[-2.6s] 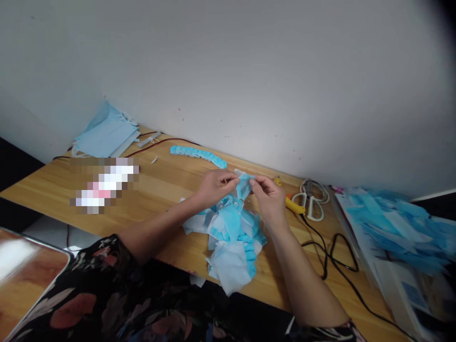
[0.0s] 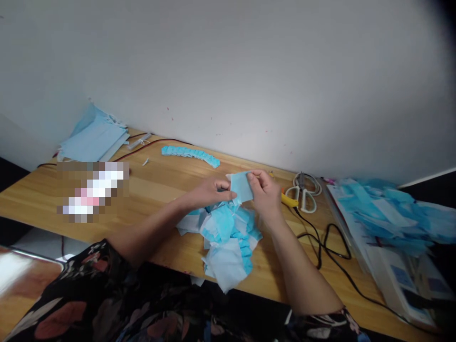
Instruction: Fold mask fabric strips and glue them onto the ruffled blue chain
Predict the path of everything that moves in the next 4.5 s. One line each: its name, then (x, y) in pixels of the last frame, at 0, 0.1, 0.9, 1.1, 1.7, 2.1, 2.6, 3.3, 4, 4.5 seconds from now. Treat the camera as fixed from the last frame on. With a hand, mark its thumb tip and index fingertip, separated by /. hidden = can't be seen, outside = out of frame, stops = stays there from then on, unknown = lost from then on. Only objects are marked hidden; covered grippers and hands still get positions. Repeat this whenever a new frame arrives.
small blue and white fabric piece: (241, 187) (238, 183) (234, 176) (239, 175) (231, 175) (228, 171) (236, 180) (230, 184) (228, 174) (228, 175)
left hand: (237, 196)/(232, 201) (238, 193)/(237, 197) (237, 178)/(235, 185) (222, 161)/(223, 167) (227, 170)/(225, 173) (224, 167)/(223, 170) (234, 180)/(233, 178) (228, 182)/(226, 180) (227, 172)/(227, 173) (229, 172)/(229, 171)
right hand: (248, 173)/(245, 176) (252, 171)/(247, 171) (244, 179)/(236, 175) (251, 173)/(246, 171) (239, 177)/(237, 167) (240, 177)/(241, 164) (241, 178)/(240, 176) (239, 187)/(235, 188) (240, 180)/(241, 166) (238, 181)/(240, 167)

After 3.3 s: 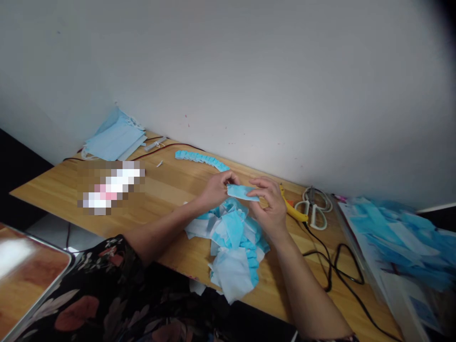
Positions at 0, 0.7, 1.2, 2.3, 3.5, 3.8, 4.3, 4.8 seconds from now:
small blue and white fabric piece: (242, 192) (240, 182) (240, 183) (228, 171) (234, 184) (236, 185) stops
yellow hot glue gun: (291, 208) (291, 208) (291, 208) (280, 201) stops
left hand: (239, 191)/(237, 187) (239, 181)/(239, 181) (241, 181)/(241, 179) (227, 170)/(230, 170) (237, 181)/(239, 174) (238, 179)/(241, 175) (242, 190)/(244, 171) (235, 192)/(249, 173)
right hand: (250, 196)/(247, 197) (252, 189)/(253, 176) (249, 190)/(252, 176) (287, 208)/(278, 189) (241, 193)/(241, 194) (243, 191)/(244, 194) (244, 191)/(244, 194) (241, 193)/(245, 178)

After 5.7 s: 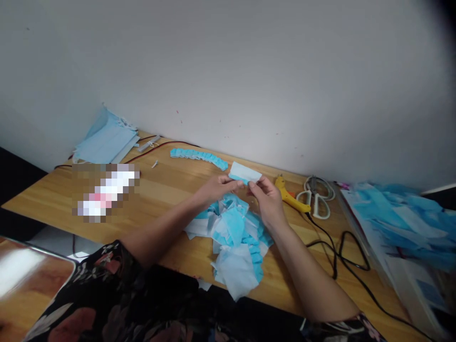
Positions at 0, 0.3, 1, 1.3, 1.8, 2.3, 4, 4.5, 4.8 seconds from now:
left hand: (243, 182)/(241, 188) (239, 181)/(235, 190) (238, 181)/(234, 190) stops
right hand: (249, 182)/(248, 179) (249, 181)/(247, 179) (245, 185)/(245, 180) (243, 186)/(246, 174) (254, 185)/(255, 166) (244, 191)/(239, 190) (268, 176)/(263, 166) unknown

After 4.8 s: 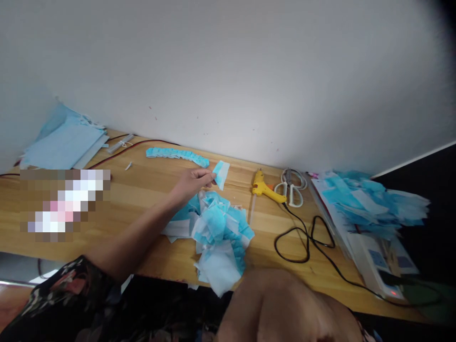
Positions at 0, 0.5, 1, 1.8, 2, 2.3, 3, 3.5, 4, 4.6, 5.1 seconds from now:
small blue and white fabric piece: (221, 174) (223, 176) (230, 188) (229, 195) (229, 195) (227, 195) (229, 187) (230, 188) (230, 188) (232, 189) (229, 185)
left hand: (217, 175)/(214, 182) (218, 176)/(217, 185) (226, 190)/(222, 199) (228, 188)/(224, 198) (228, 187)/(224, 196) (225, 186)/(223, 194) (223, 182)/(223, 189) (223, 179)/(222, 190) (226, 182)/(225, 189) (228, 191)/(226, 195) (226, 185)/(223, 191)

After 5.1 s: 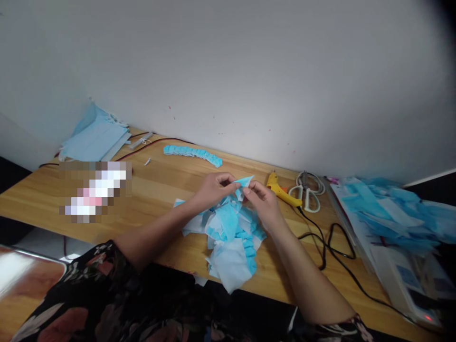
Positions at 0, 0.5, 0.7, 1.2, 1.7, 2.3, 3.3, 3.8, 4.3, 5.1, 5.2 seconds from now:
small blue and white fabric piece: (243, 184) (243, 187) (237, 178) (232, 172) (235, 175) (236, 180) (232, 173) stops
yellow hot glue gun: (280, 192) (280, 192) (280, 192) (283, 181) (279, 178) (282, 181) (274, 184) (269, 187) (265, 192) (274, 183) (273, 183)
left hand: (241, 184)/(236, 189) (244, 188)/(236, 191) (238, 177)/(230, 183) (230, 170)/(227, 176) (232, 174)/(229, 180) (236, 178)/(229, 185) (230, 172)/(228, 177) (231, 171)/(227, 178) (228, 169)/(225, 175) (233, 169)/(227, 176) (233, 170)/(227, 178)
right hand: (243, 188)/(245, 196) (244, 188)/(248, 198) (271, 181)/(266, 179) (281, 186)/(281, 169) (278, 188)/(265, 177) (275, 189)/(261, 179) (268, 191)/(255, 184) (263, 193)/(251, 183) (261, 201)/(251, 184) (277, 190)/(263, 180) (276, 191)/(260, 181)

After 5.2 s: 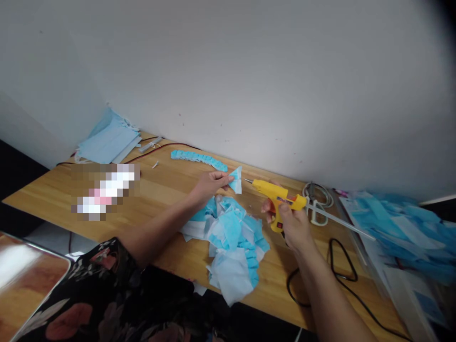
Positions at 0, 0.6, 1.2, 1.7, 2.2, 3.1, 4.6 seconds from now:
yellow hot glue gun: (278, 195) (274, 196) (280, 195) (274, 197) (274, 197) (285, 200) (292, 206)
right hand: (281, 201)/(265, 191) (274, 202)/(261, 193) (278, 201)/(267, 190) (273, 203)/(261, 194) (272, 202)/(260, 194) (289, 207)/(286, 191) (243, 194)/(244, 195)

